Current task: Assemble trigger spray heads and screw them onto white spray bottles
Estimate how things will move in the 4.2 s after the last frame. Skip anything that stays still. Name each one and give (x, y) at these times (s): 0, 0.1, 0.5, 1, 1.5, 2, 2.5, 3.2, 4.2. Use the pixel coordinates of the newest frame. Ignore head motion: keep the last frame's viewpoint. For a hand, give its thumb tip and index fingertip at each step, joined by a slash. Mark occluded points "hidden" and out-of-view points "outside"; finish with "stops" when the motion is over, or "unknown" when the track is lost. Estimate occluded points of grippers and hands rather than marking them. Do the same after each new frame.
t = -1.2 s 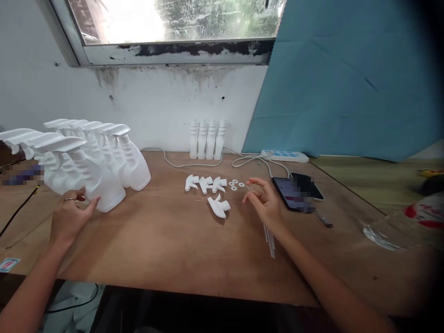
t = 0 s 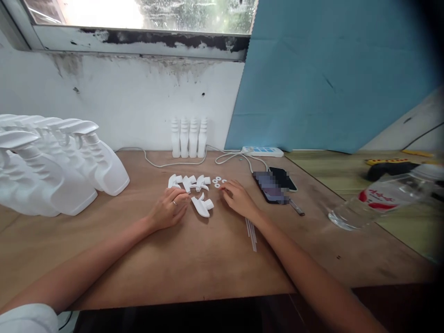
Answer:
white trigger spray head: (202, 206) (202, 206) (195, 217) (190, 216) (192, 214) stops
small white ring gasket: (217, 185) (217, 185) (217, 185) (216, 198) (194, 209) hidden hidden hidden hidden
translucent plastic dip tube: hidden hidden hidden hidden hidden hidden hidden (250, 214) (215, 170)
left hand: (186, 207)/(191, 198) (193, 210)/(200, 197) (199, 234)/(198, 213) (198, 224)/(198, 218) (198, 220)/(201, 213) (194, 217)/(195, 211) (193, 218)/(195, 218) (191, 218)/(194, 212) (195, 219)/(200, 211)
right hand: (225, 191)/(218, 191) (228, 190)/(220, 186) (224, 192)/(218, 186) (219, 197)/(217, 199) (202, 209)/(197, 210) (198, 217)/(193, 213) (199, 214)/(191, 215) (238, 193)/(238, 197) (204, 189)/(202, 193)

